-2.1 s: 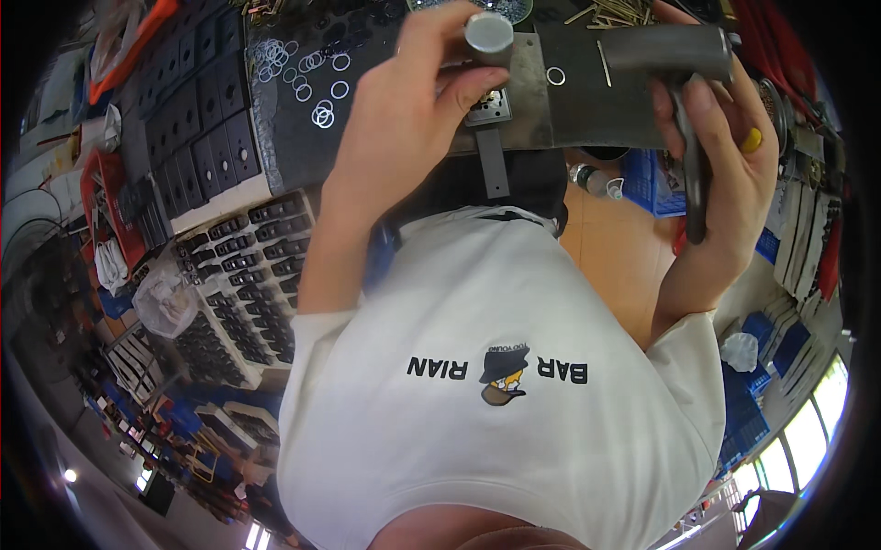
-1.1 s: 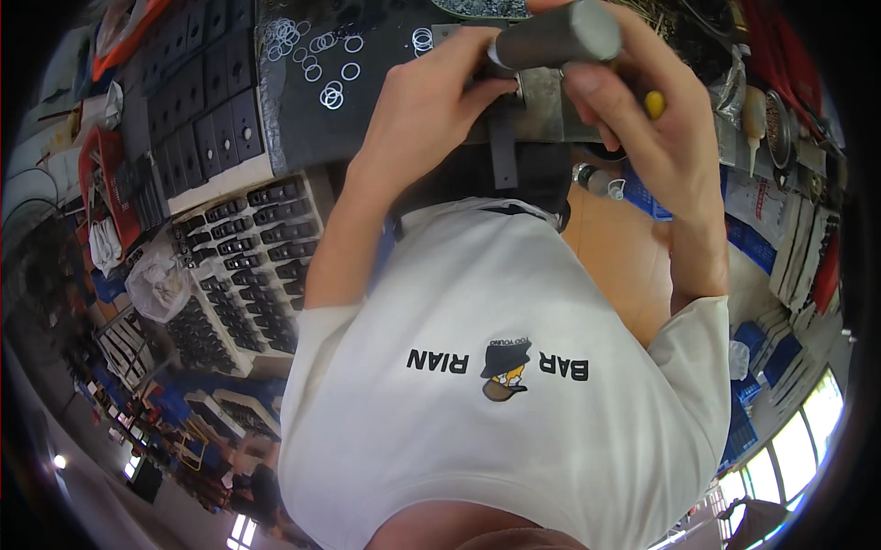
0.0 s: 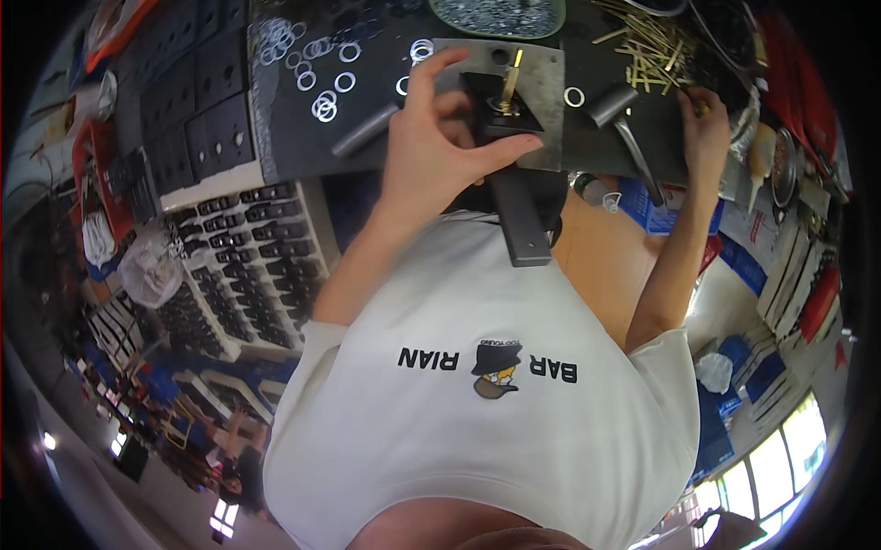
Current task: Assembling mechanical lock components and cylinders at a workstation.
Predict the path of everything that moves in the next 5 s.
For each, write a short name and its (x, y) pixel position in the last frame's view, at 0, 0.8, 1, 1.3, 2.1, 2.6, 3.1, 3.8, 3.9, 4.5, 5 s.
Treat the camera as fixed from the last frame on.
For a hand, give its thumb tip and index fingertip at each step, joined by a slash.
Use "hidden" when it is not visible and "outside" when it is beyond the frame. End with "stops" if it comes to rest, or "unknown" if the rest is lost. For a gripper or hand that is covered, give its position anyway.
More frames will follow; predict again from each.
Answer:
black door handle lock assembly: (507, 124) (479, 126) (485, 123) (492, 111) (504, 106) (505, 108) (507, 108) (507, 110) (512, 108) (508, 105) (503, 107)
yellow-handled pliers: (703, 109) (613, 142) (611, 145) (673, 152) (605, 146) (660, 161) (644, 159) (625, 128) (657, 126) (554, 92) (527, 71)
left hand: (524, 147)/(463, 59) (503, 141)/(451, 71) (509, 142)/(450, 72) (511, 152)/(454, 54) (507, 123)/(469, 36) (508, 120)/(468, 39) (502, 120)/(466, 39) (500, 132)/(472, 39) (501, 132)/(474, 37) (511, 118)/(476, 42) (514, 126)/(489, 44)
right hand: (684, 93)/(693, 92) (585, 126)/(590, 120) (585, 127)/(591, 121) (634, 114)/(631, 106) (585, 138)/(595, 130) (627, 148)/(636, 141) (709, 171)/(681, 127) (677, 137)/(637, 142) (718, 150)/(662, 140) (627, 135)/(548, 100) (637, 9)/(523, 5)

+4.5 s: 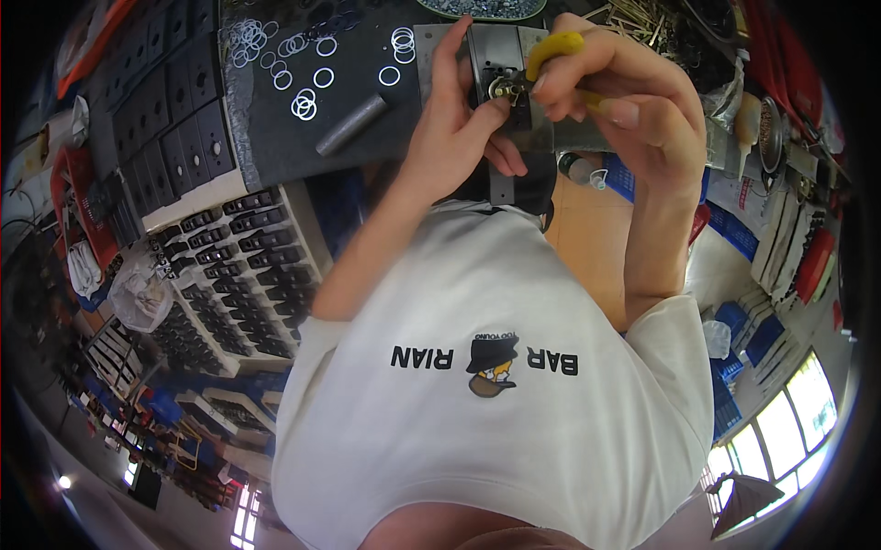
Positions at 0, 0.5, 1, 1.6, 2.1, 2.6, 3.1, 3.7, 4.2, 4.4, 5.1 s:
black door handle lock assembly: (501, 88) (496, 90) (505, 89) (497, 93) (514, 85) (485, 82) (512, 111) (526, 145) (505, 105) (496, 124) (499, 147)
yellow-handled pliers: (557, 71) (534, 50) (573, 68) (560, 28) (570, 28) (557, 46) (527, 57) (498, 33) (536, 42) (521, 50) (496, 55)
left hand: (505, 101)/(463, 25) (508, 109)/(477, 27) (505, 109)/(471, 23) (500, 111)/(462, 31) (506, 108)/(468, 23) (502, 121)/(462, 44) (517, 145)/(481, 61) (527, 173)/(514, 101) (518, 133)/(476, 58) (498, 112)/(479, 73) (493, 102)/(453, 34)
right hand: (636, 113)/(549, 80) outside (704, 6)/(648, 57) outside/(587, 46) outside (611, 45)/(508, 80) (617, 43)/(519, 100) outside/(481, 85) (623, 32)/(502, 81) (593, 57)/(475, 66) (573, 66)/(531, 67)

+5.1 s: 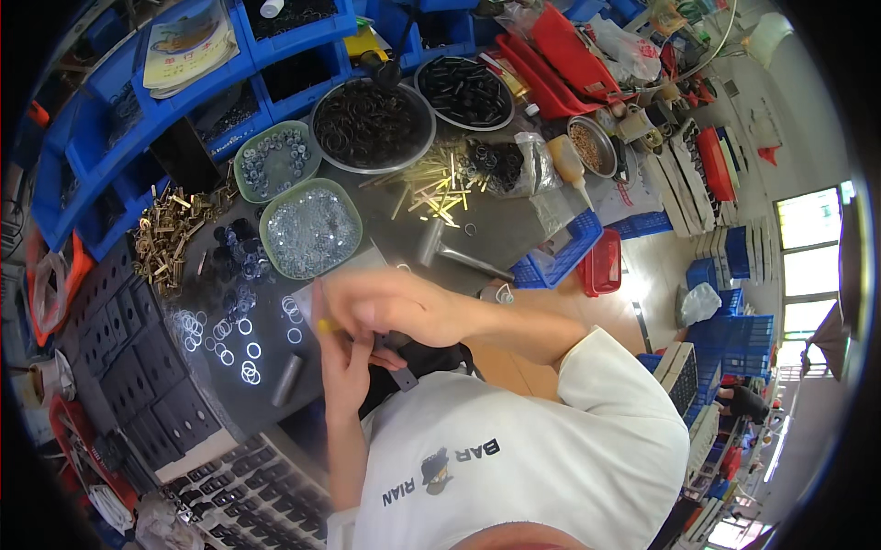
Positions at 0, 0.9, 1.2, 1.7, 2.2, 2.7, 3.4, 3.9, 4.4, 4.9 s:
black door handle lock assembly: (385, 351) (380, 323) (372, 328) (363, 326) (363, 330) (361, 324) (360, 315) stops
yellow-handled pliers: (330, 326) (392, 315) (510, 181) (503, 78) hidden hidden (461, 314) (473, 273) (463, 272) (375, 317)
left hand: (364, 324)/(318, 286) (404, 340)/(352, 266) (396, 363)/(356, 279) (392, 353)/(319, 283) (390, 351)/(320, 287) (387, 350)/(320, 283) (367, 321)/(311, 276) (367, 326)/(314, 281) stops
right hand: (371, 305)/(354, 317) (429, 311)/(411, 333) (555, 174)/(517, 180) (498, 40)/(484, 68) (431, 44)/(430, 42) (448, 34)/(449, 30) (446, 287)/(445, 283) (537, 233)/(478, 215) (489, 235)/(464, 258) (423, 302)/(380, 289)

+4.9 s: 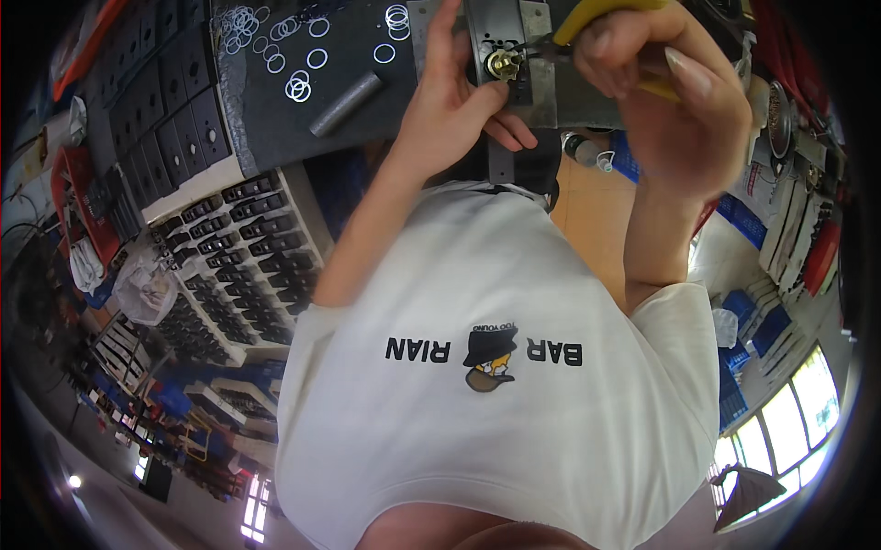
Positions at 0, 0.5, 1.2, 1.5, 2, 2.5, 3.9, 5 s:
yellow-handled pliers: (585, 44) (562, 44) (585, 46) (594, 47) (580, 39) (555, 37) (579, 19) (580, 174)
left hand: (500, 90)/outside (505, 80)/(472, 3) (509, 85)/outside (508, 85)/outside (507, 86)/outside (506, 86)/(473, 5) (528, 98)/(483, 8) (504, 110)/outside
right hand: (703, 74)/(607, 19) (647, 88)/(547, 41) (731, 9)/(662, 42) outside/(658, 42) outside/(660, 38) unknown

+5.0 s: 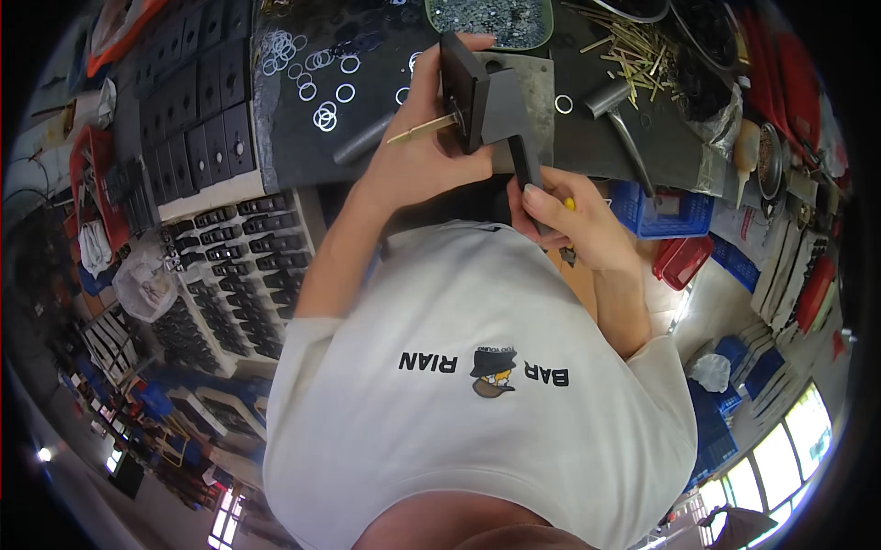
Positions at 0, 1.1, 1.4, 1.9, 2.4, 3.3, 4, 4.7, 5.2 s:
black door handle lock assembly: (493, 107) (490, 143) (483, 151) (484, 140) (500, 128) (490, 123) (448, 116) (457, 90) (498, 117)
yellow-handled pliers: (569, 214) (572, 216) (573, 218) (575, 203) (586, 194) (582, 195) (566, 213) (564, 196) (561, 199)
left hand: (506, 156)/(471, 33) (519, 191)/(452, 57) (516, 194)/(443, 65) (517, 190)/(438, 49) (516, 184)/(485, 57) (522, 185)/(447, 41) (468, 155)/(480, 85) (469, 125)/(470, 82) (531, 157)/(482, 10)
right hand: (526, 194)/(514, 197) (537, 172)/(518, 117) (531, 174)/(511, 123) (534, 157)/(509, 114) (545, 151)/(522, 104) (538, 154)/(522, 101) (509, 236)/(530, 197) (520, 198)/(531, 171) (524, 163)/(505, 157)

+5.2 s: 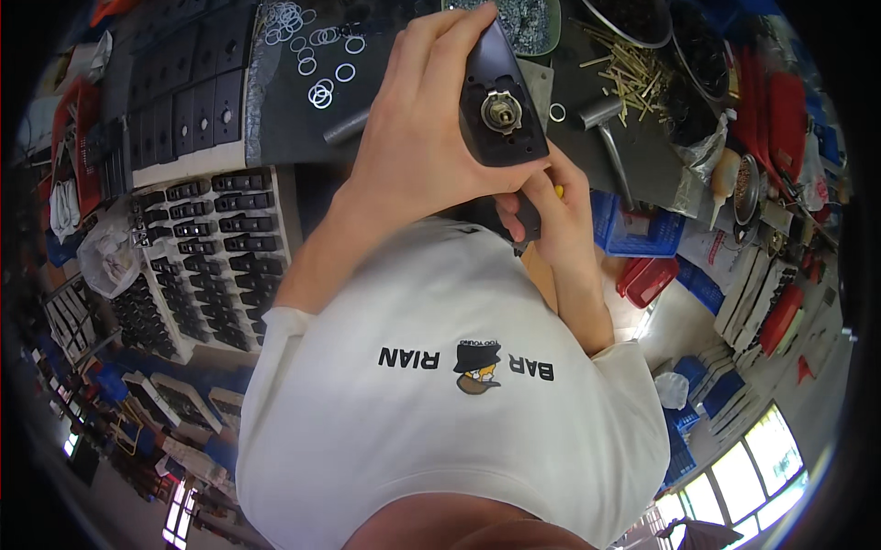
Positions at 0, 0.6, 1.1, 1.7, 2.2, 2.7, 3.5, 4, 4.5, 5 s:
black door handle lock assembly: (502, 113) (505, 107) (526, 112) (519, 136) (519, 137) (525, 114) (478, 134) (457, 117) (122, 261) (149, 228)
yellow-handled pliers: (551, 199) (545, 201) (663, 199) (576, 140) (580, 142) (574, 203) (556, 207) (567, 206) (621, 143) (636, 143)
left hand: (529, 155)/(514, 7) (536, 141)/(494, 2) (518, 145)/(513, 77) (539, 161)/(508, 116) (539, 162)/(513, 115) (534, 146)/(502, 60) (501, 173)/(442, 37) (464, 171)/(453, 62) (131, 247)/(147, 253) (151, 240)/(161, 242)
right hand: (520, 161)/(499, 154) (523, 156)/(493, 130) (715, 187)/(685, 146) (615, 109)/(572, 82) (613, 108)/(561, 102) (545, 154)/(566, 84) (521, 161)/(510, 110) (514, 201)/(511, 151) (668, 107)/(642, 98) (686, 119)/(640, 104)

